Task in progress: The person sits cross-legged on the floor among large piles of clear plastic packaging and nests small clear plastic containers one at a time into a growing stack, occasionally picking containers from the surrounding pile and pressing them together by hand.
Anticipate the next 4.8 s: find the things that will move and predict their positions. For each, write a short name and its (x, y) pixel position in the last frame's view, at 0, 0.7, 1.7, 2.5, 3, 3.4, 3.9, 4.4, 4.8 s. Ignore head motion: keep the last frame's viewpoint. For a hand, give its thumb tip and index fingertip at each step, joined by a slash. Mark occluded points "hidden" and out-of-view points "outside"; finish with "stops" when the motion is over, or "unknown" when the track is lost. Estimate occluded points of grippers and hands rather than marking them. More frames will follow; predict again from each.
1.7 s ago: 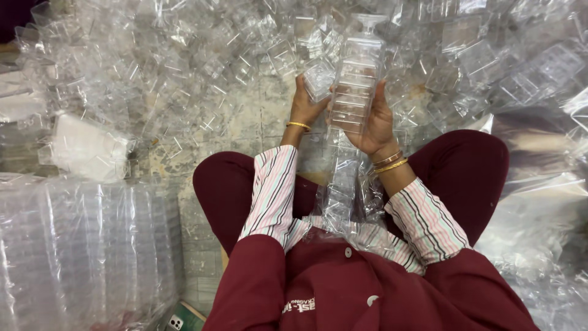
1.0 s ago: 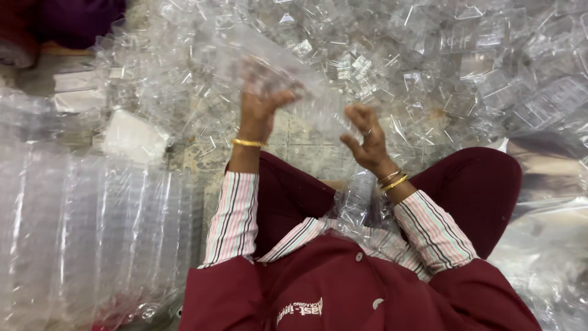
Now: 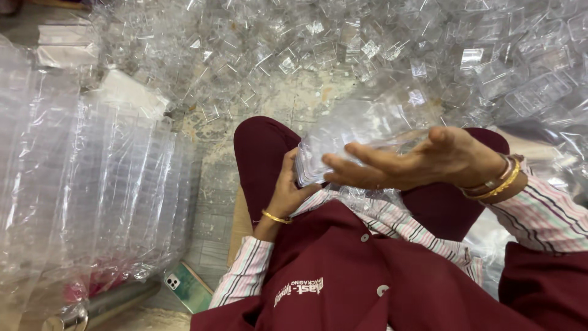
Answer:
first stack of clear plastic containers: (354, 133) (253, 165) (304, 213) (291, 175) (335, 173) (344, 174) (338, 178) (329, 170) (334, 168)
clear plastic sleeve bag: (370, 166) (378, 156) (370, 154) (350, 171) (358, 163) (358, 171) (351, 182) (338, 185) (336, 186)
left hand: (322, 186)/(305, 146) (262, 186)/(248, 167) (271, 194)/(256, 167) (251, 199)/(236, 166) (283, 212)/(277, 184) (298, 222)/(310, 201) (323, 236)/(333, 209) (326, 205)/(324, 201) (336, 212)/(346, 204)
right hand: (363, 181)/(332, 170) (349, 186)/(330, 171) (402, 177)/(388, 162) (374, 131)/(344, 116) (290, 192)/(271, 187) (290, 200)/(281, 201) (318, 263)/(316, 271) (337, 248)/(336, 253) (369, 178)/(369, 167)

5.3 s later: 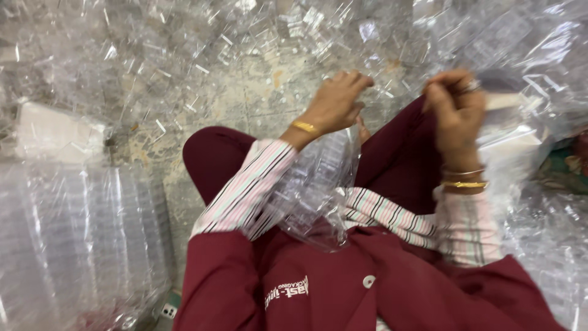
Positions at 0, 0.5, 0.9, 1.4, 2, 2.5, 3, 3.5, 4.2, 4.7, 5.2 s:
second stack of clear plastic containers: hidden hidden hidden hidden hidden (332, 73) (312, 74) (322, 78) (319, 72) (324, 64) (321, 76)
left hand: (360, 110)/(371, 85) (383, 131)/(404, 122) (382, 115)/(397, 105) (365, 108)/(386, 90) (286, 75)/(265, 41) (292, 65)/(284, 61) (295, 69)/(294, 54) (275, 70)/(273, 60) (310, 74)/(308, 48) (224, 62)/(188, 48) (228, 68)/(203, 52)
right hand: (433, 87)/(433, 84) (367, 119)/(366, 114) (367, 120)/(367, 114) (382, 99)/(384, 91) (340, 109)/(340, 96) (328, 71)/(330, 59) (321, 69)/(311, 55) (316, 78)/(313, 64) (332, 63)/(314, 64) (340, 53)/(324, 41) (321, 72)/(316, 48)

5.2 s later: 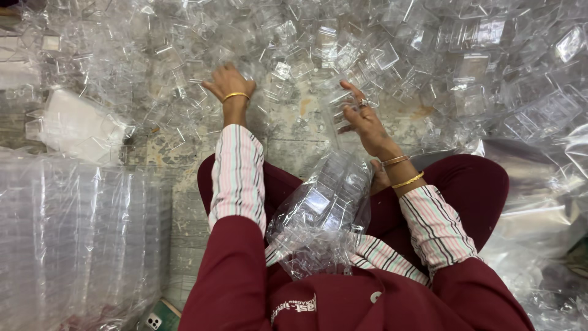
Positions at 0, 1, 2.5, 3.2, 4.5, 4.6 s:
second stack of clear plastic containers: (344, 112) (334, 114) (305, 108) (285, 59) (373, 98) (366, 96)
left hand: (250, 83)/(228, 64) (306, 102)/(277, 60) (264, 77)/(260, 55) (290, 70)/(277, 59) (344, 127)/(339, 87) (347, 130)/(338, 86)
right hand: (345, 110)/(344, 83) (330, 121)/(339, 80) (313, 127)/(317, 95) (339, 118)/(330, 94) (374, 117)/(409, 69) (367, 116)/(392, 66)

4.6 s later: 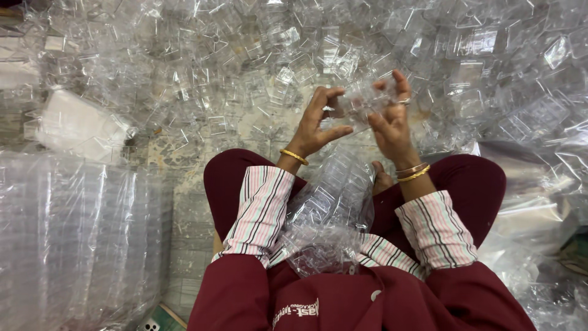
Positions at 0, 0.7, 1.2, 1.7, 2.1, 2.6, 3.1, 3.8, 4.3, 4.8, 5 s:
second stack of clear plastic containers: (369, 99) (394, 95) (400, 81) (382, 97) (387, 91) (329, 123) (362, 96) (323, 111) (337, 121) (329, 134) (358, 112)
left hand: (351, 131)/(342, 89) (284, 94)/(290, 76) (270, 69)/(268, 56) (322, 116)/(336, 109) (320, 128)/(335, 110) (317, 131)/(322, 98) (362, 139)/(341, 92) (310, 113)/(283, 72) (309, 111)/(296, 76) (319, 109)/(320, 104) (287, 88)/(287, 86)
right hand: (370, 118)/(394, 71) (409, 95)/(404, 88) (404, 95)/(419, 67) (369, 121)/(393, 79) (385, 113)/(398, 75) (339, 157)/(335, 105) (367, 125)/(370, 97) (332, 144)/(339, 102) (360, 125)/(343, 108) (357, 138)/(335, 123) (383, 105)/(344, 119)

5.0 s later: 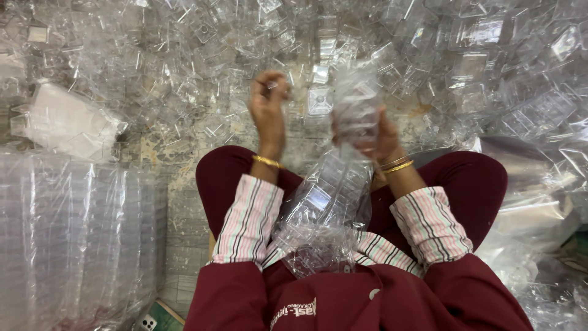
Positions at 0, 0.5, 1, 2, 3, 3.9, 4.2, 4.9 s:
second stack of clear plastic containers: (356, 106) (369, 90) (335, 107) (331, 122) (386, 85) (374, 76) (264, 75) (258, 140)
small clear square container: (320, 100) (320, 100) hidden hidden (324, 101) (279, 56) hidden hidden
left hand: (282, 81)/(282, 78) (294, 118)/(300, 90) (281, 86)/(296, 55) (329, 110)/(296, 67) (333, 117)/(322, 90) (308, 83)/(289, 56) (256, 97)/(231, 35) (243, 171)/(171, 94)
right hand: (382, 99)/(341, 113) (397, 91)/(357, 79) (348, 114)/(346, 88) (348, 130)/(343, 99) (418, 94)/(371, 78) (383, 99)/(399, 67) (334, 135)/(343, 104) (313, 174)/(316, 146)

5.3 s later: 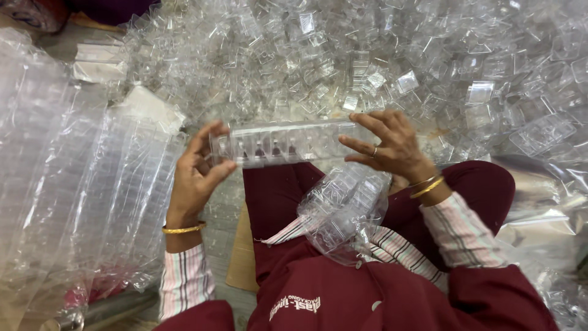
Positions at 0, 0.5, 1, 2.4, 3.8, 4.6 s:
second stack of clear plastic containers: (289, 143) (313, 136) (250, 141) (269, 230) (291, 205) (298, 195)
clear plastic sleeve bag: (343, 210) (343, 210) (346, 196) (318, 197) (317, 202) (312, 204)
left hand: (232, 166)/(218, 122) (287, 199)/(259, 167) (267, 201)/(241, 174) (243, 282)/(235, 246) (242, 243)/(233, 216) (256, 246)/(263, 235)
right hand: (344, 160)/(338, 139) (318, 175)/(282, 175) (327, 249)/(311, 236) (286, 187)/(262, 183) (228, 226)/(225, 215) (223, 261)/(212, 251)

